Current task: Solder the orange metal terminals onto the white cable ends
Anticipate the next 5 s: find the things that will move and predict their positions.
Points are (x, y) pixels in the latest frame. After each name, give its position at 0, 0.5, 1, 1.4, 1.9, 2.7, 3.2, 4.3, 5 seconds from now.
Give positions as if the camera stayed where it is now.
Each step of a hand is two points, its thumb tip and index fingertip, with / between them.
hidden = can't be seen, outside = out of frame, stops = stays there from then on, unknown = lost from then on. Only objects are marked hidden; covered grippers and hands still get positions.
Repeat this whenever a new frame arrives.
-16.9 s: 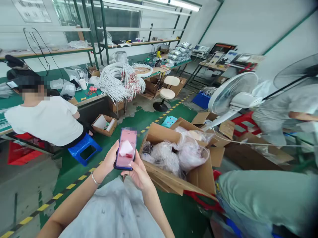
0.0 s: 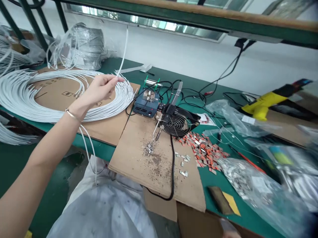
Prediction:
white cable: (120, 71) (142, 170) (141, 169) (138, 166) (138, 165) (136, 166) (141, 167) (143, 146) (151, 142)
orange metal terminal: hidden hidden hidden hidden hidden hidden hidden (191, 138) (173, 143)
left hand: (120, 80)/(124, 87) (145, 174)/(139, 174) (137, 170)/(139, 174) (134, 164)/(135, 172) (136, 165)/(130, 176) (136, 164)/(132, 177) (138, 166)/(139, 175) (145, 148)/(140, 151) (153, 142)/(152, 147)

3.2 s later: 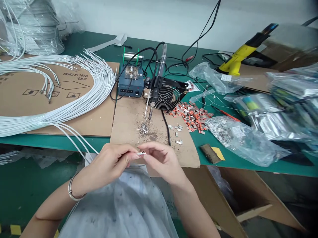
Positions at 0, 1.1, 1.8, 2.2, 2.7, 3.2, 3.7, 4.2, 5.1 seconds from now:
white cable: (140, 154) (137, 131) (144, 125) (145, 124) stops
orange metal terminal: hidden (180, 110) (166, 119) (152, 123) stops
left hand: (137, 154)/(140, 161) (140, 132)/(136, 137) (146, 124)/(146, 129) (145, 124)/(147, 128) (147, 123)/(147, 129) (145, 123)/(148, 126) (146, 122)/(149, 124) (146, 124)/(149, 125) (147, 121)/(147, 127)
right hand: (142, 156)/(137, 149) (182, 111)/(179, 111) (168, 120)/(166, 121) (153, 122)/(151, 121) (151, 122)/(151, 122) (151, 121)/(151, 122) (152, 122)/(152, 121) (150, 124)/(151, 122) (152, 122)/(151, 120)

